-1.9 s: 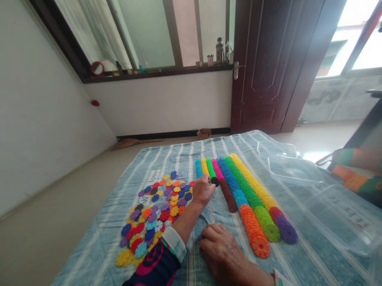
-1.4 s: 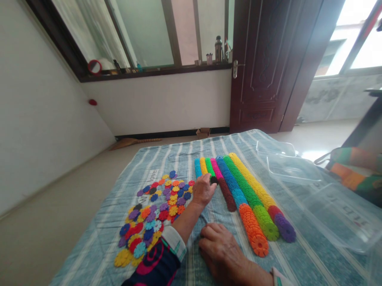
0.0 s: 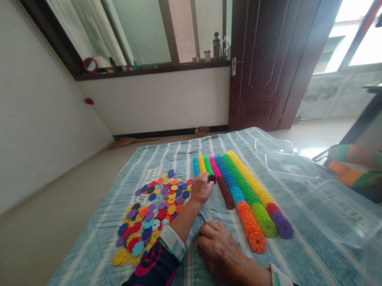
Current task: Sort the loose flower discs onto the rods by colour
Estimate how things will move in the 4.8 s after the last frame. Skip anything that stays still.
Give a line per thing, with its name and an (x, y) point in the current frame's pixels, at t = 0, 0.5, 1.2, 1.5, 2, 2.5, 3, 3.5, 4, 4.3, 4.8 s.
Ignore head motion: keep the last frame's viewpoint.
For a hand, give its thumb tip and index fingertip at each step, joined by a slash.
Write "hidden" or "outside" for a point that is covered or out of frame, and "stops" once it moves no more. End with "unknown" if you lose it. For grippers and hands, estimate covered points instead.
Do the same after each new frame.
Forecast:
black flower disc: (150, 190) (150, 190) (150, 190) (150, 190) (149, 193) (207, 184) (211, 180) (212, 180) (212, 183) stops
left hand: (211, 182)/(210, 177) (212, 182)/(211, 178) (193, 188)/(195, 188) (147, 195)/(150, 195) (148, 193)/(150, 195) (207, 185)/(210, 188) (210, 184)/(210, 182) (212, 183)/(211, 182) (208, 187)/(208, 184) (165, 196)/(167, 199) (133, 215)/(134, 214)

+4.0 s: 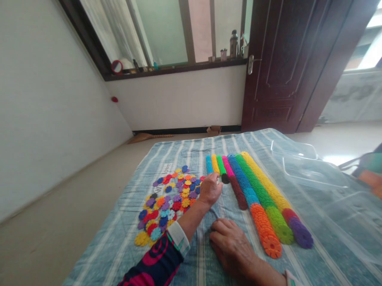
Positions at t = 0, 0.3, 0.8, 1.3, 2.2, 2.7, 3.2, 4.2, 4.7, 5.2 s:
black flower disc: (153, 196) (153, 196) (153, 199) (204, 184) (226, 182) (226, 182) (226, 182) (226, 182) (226, 182) hidden
black flower disc: hidden hidden hidden hidden hidden hidden hidden hidden (173, 220) (223, 182)
left hand: (220, 184)/(220, 181) (179, 188)/(182, 191) (152, 201)/(152, 201) (203, 182)/(204, 184) (218, 182)/(221, 183) (189, 202)/(191, 191) (159, 208)/(163, 202) (155, 206)/(160, 202) stops
right hand: (214, 239)/(215, 250) (215, 240)/(215, 253) (214, 242)/(215, 254) (214, 238)/(216, 250) (214, 239)/(216, 250) (215, 242)/(214, 252) (216, 244)/(212, 251) (180, 228)/(177, 229) (187, 214)/(183, 216) (231, 180)/(229, 183)

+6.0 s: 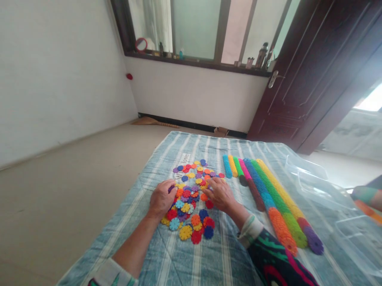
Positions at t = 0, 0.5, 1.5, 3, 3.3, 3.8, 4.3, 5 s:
left hand: (175, 188)/(177, 186) (175, 188)/(178, 186) (172, 188)/(178, 185) (167, 184)/(172, 182) (165, 184)/(171, 181) (164, 184)/(168, 181) (169, 184)/(170, 183) (169, 183)/(170, 182)
right hand: (204, 191)/(206, 186) (189, 214)/(189, 212) (188, 198)/(188, 193) (172, 216)/(176, 206) (175, 204)/(178, 194) (175, 219)/(176, 206) (178, 248)/(179, 236) (186, 273)/(186, 248)

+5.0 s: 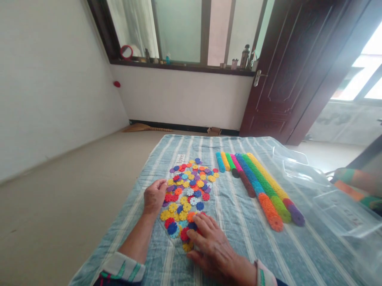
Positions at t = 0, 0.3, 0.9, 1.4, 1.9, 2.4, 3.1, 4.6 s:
yellow flower disc: hidden hidden (184, 201) (184, 201) (187, 202) (188, 205) (196, 189) (229, 165)
dark blue flower disc: hidden hidden hidden hidden (194, 239) (194, 239) (220, 231) (218, 231)
left hand: (166, 183)/(167, 182) (167, 184)/(168, 182) (173, 187)/(175, 187) (184, 203)/(182, 204) (189, 201)/(182, 205) (188, 210)/(185, 212) (198, 190)/(193, 192) (226, 165)/(227, 167)
right hand: (188, 258)/(187, 237) (195, 254)/(190, 237) (208, 238)/(203, 240) (207, 242)/(204, 244) (201, 229)/(200, 227) (204, 230)/(204, 229) (213, 216)/(210, 218) (216, 207)/(216, 216)

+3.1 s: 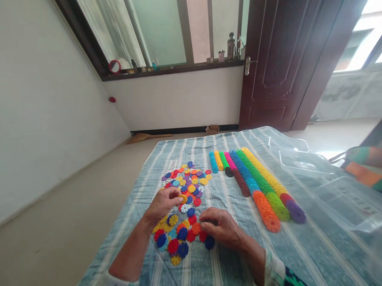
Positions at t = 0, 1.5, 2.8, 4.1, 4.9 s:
yellow flower disc: (182, 199) (221, 166) (221, 168) (221, 168) hidden
yellow flower disc: hidden hidden hidden (192, 181) (221, 168)
left hand: (184, 200)/(180, 202) (218, 166)/(221, 168) (206, 170)/(207, 173) (190, 183)/(191, 184) (218, 167)/(220, 169)
right hand: (201, 226)/(198, 229) (207, 214)/(207, 224) (208, 215)/(206, 222) (208, 215)/(207, 224) (208, 215)/(205, 223)

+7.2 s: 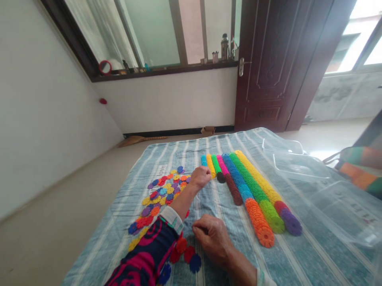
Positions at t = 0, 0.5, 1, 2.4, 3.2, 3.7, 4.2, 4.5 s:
yellow flower disc: hidden hidden (193, 188) (200, 184) (212, 174) (214, 178) stops
left hand: (208, 176)/(211, 178) (207, 172)/(209, 173) (187, 183)/(188, 188) (199, 181)/(199, 184) (207, 174)/(208, 176) (184, 198)/(185, 202) (177, 252)/(180, 248) (168, 259)/(171, 254)
right hand: (198, 229)/(193, 240) (197, 229)/(195, 240) (197, 229)/(194, 239) (197, 229)/(195, 240) (197, 228)/(194, 239) (197, 228)/(194, 238) (199, 229)/(195, 238) (178, 285)/(177, 265)

